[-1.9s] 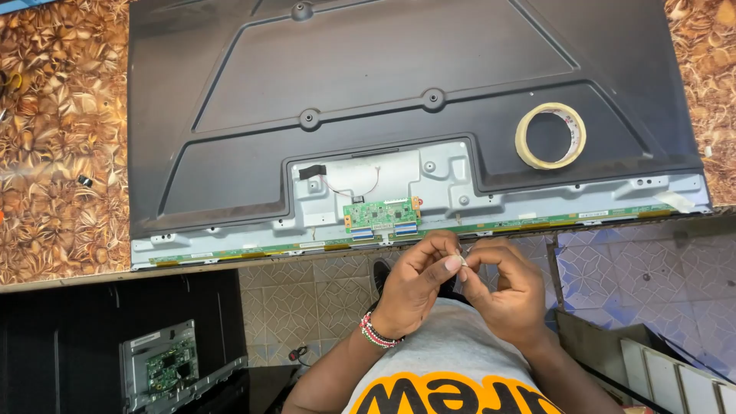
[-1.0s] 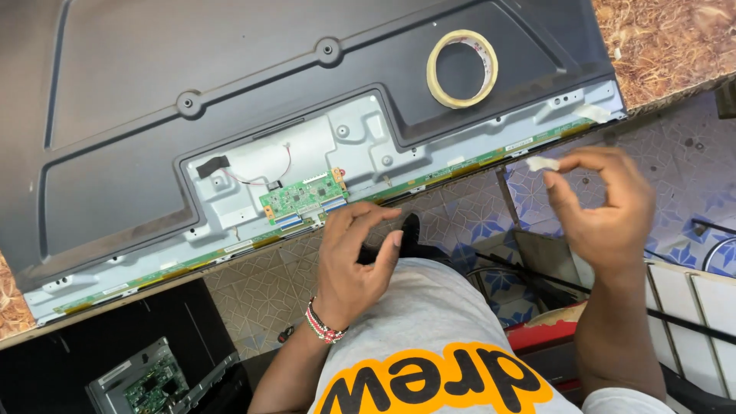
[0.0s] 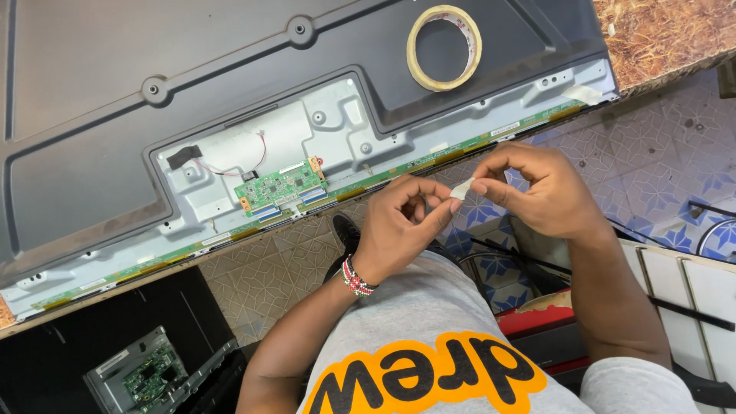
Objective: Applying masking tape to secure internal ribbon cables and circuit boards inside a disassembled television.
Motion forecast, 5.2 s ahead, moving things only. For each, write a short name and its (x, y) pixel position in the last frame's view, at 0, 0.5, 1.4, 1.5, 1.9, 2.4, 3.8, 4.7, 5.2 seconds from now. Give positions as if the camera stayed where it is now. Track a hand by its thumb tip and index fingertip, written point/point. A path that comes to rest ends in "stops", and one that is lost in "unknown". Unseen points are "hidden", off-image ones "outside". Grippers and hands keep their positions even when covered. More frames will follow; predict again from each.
small piece of masking tape: (462, 190) (463, 202) (493, 136) (493, 139) (487, 137) (485, 133) hidden (473, 131) (473, 131)
left hand: (455, 204)/(448, 192) (468, 216)/(456, 208) (465, 183)/(460, 166) (459, 174)/(453, 158) (471, 176)/(473, 150) (477, 176)/(474, 143) (476, 175)/(475, 144) (414, 211)/(438, 167) (391, 226)/(408, 191)
right hand: (473, 184)/(472, 180) (472, 199)/(469, 199) (499, 138)/(496, 129) (498, 138)/(494, 128) (491, 136)/(491, 124) (485, 137)/(485, 122) (478, 158)/(476, 122) (464, 171)/(476, 135) (464, 105)/(462, 59)

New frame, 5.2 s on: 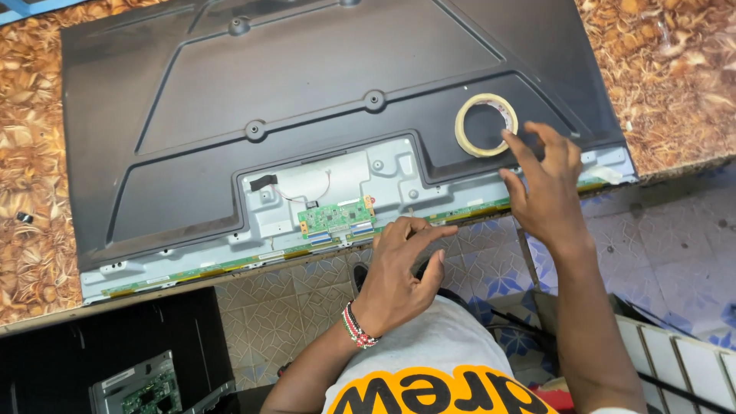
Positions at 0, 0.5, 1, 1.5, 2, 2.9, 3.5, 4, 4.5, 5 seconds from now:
roll of masking tape: (486, 124) (452, 157) (458, 223) (435, 246) (433, 248) (422, 236) (414, 222) stops
left hand: (439, 253)/(455, 226) (400, 228)/(407, 202) (433, 268)/(446, 252) (408, 264)/(425, 254) (418, 271)/(423, 258) (408, 266)/(416, 251) (426, 255)/(430, 243) (424, 253)/(425, 240) (423, 253)/(426, 238) (421, 252)/(416, 230)
right hand: (503, 169)/(504, 134) (473, 187)/(469, 179) (470, 232)/(462, 178) (449, 248)/(450, 239) (435, 263)/(440, 237) (439, 265)/(455, 226) (442, 245)/(452, 237) (443, 236)/(450, 235) (445, 233)/(448, 230) (433, 262)/(438, 260)

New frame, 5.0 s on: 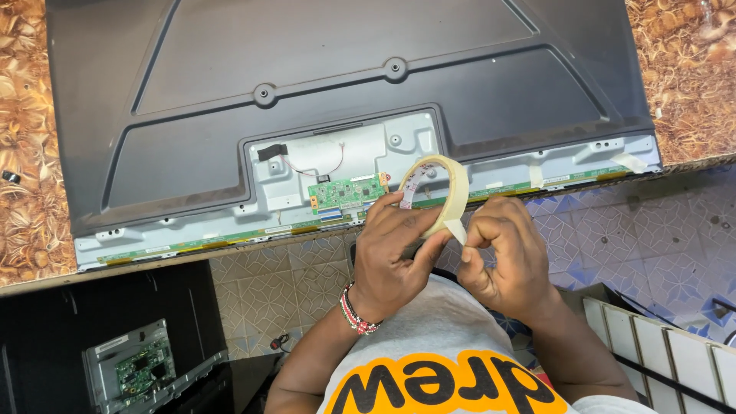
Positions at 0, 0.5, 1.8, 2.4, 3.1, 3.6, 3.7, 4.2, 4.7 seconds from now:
roll of masking tape: (435, 197) (454, 230) (388, 268) (393, 271) (395, 293) (330, 123) stops
small piece of masking tape: hidden hidden hidden hidden (418, 297) (468, 257) (460, 255) (423, 258) (420, 266)
left hand: (450, 231)/(447, 208) (462, 257)/(457, 248) (411, 286)/(394, 297) (400, 276)/(403, 293) (411, 285)/(411, 318) (340, 155)/(346, 145) (342, 159)/(343, 129) (415, 257)/(431, 265) (415, 272)/(412, 263)
right hand: (463, 242)/(466, 240) (504, 226)/(494, 231) (418, 288)/(426, 279) (418, 276)/(431, 252) (431, 308)/(433, 305) (511, 264)/(480, 254) (508, 261)/(473, 251) (475, 274)/(438, 251) (428, 285)/(435, 239)

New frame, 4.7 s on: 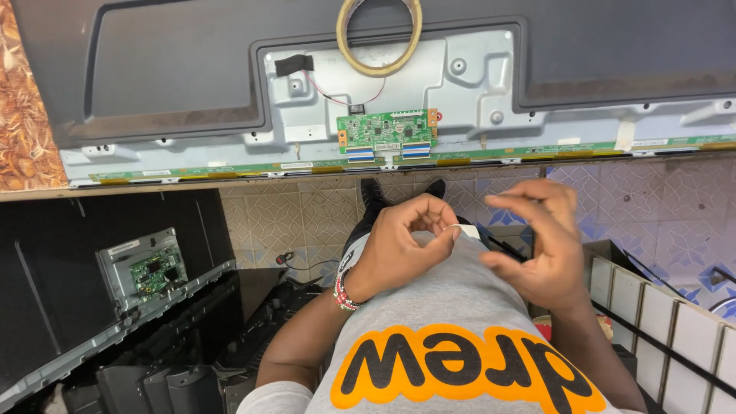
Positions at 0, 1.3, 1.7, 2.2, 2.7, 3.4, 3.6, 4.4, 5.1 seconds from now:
roll of masking tape: (378, 33) (378, 33) (378, 33) (378, 33) (378, 33) (378, 33) (380, 32) (457, 112) (491, 134)
small piece of masking tape: (467, 231) (494, 153) stops
left hand: (458, 235)/(455, 225) (484, 222)/(488, 169) (485, 215)/(484, 155) (488, 214)/(491, 154) (491, 212)/(493, 155) (381, 112)/(378, 58) (375, 85)/(376, 72) (468, 178)/(471, 158) (501, 200)/(506, 183)
right hand: (474, 256)/(490, 201) (499, 148)/(503, 145) (493, 152)/(503, 139) (496, 132)/(525, 121) (492, 136)/(523, 108) (490, 158)/(503, 134) (492, 161)/(498, 146) (499, 157)/(511, 149) (524, 176)/(545, 174)

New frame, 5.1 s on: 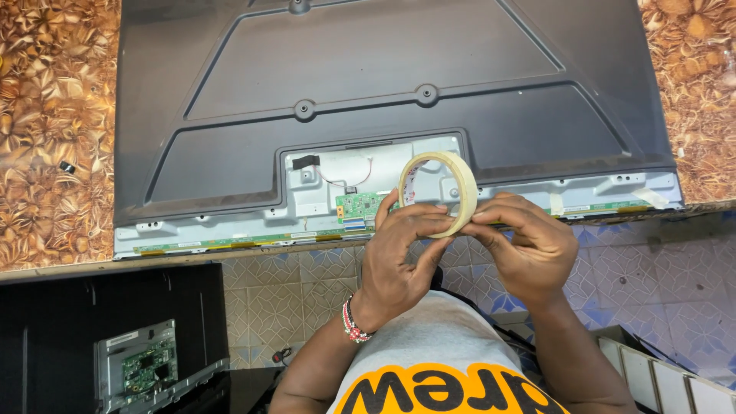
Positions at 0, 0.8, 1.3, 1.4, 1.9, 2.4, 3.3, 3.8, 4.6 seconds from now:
roll of masking tape: (438, 194) (437, 202) (430, 197) (429, 199) (430, 207) (421, 204) (438, 254) (330, 112) (323, 119)
small piece of masking tape: hidden hidden hidden hidden hidden hidden hidden (463, 270) (419, 275)
left hand: (451, 236)/(450, 223) (452, 244)/(452, 231) (446, 238)/(448, 225) (447, 239)/(448, 228) (455, 246)/(449, 230) (451, 235)/(448, 221) (441, 268)/(420, 286) (346, 139)/(345, 133) (418, 275)/(409, 275)
right hand: (464, 221)/(475, 217) (466, 227)/(472, 229) (468, 222)/(471, 218) (464, 220)/(467, 223) (472, 234)/(476, 239) (452, 225)/(464, 200) (445, 280)/(453, 278) (469, 280)/(467, 271) (427, 292)/(422, 247)

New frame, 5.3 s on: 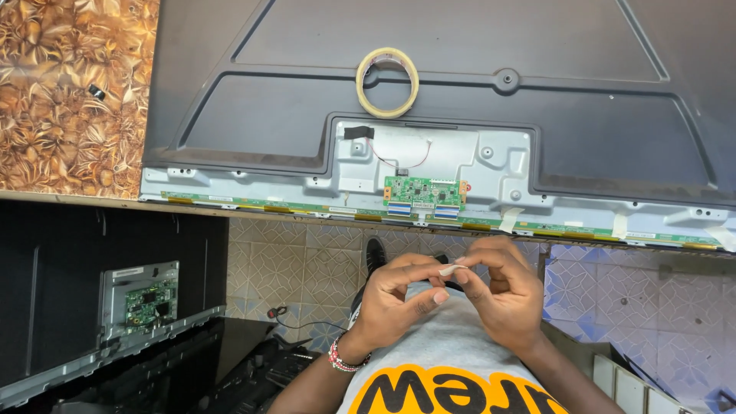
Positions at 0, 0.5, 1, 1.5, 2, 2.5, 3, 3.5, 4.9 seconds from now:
small piece of masking tape: (452, 269) (472, 215) (426, 228) (432, 226) (437, 222) (426, 219) (419, 220) stops
left hand: (445, 294)/(450, 268) (395, 247)/(400, 244) (416, 229)/(427, 247) (413, 228)/(429, 242) (414, 226)/(428, 245) (417, 226)/(428, 244) (420, 228)/(429, 246) (420, 222)/(430, 245) (420, 221)/(432, 242)
right hand: (461, 271)/(460, 263) (475, 212)/(480, 205) (434, 229)/(434, 224) (446, 226)/(443, 221) (452, 222)/(446, 217) (454, 227)/(438, 217) (443, 230)/(428, 220) (437, 227)/(427, 217) (438, 226)/(429, 216)

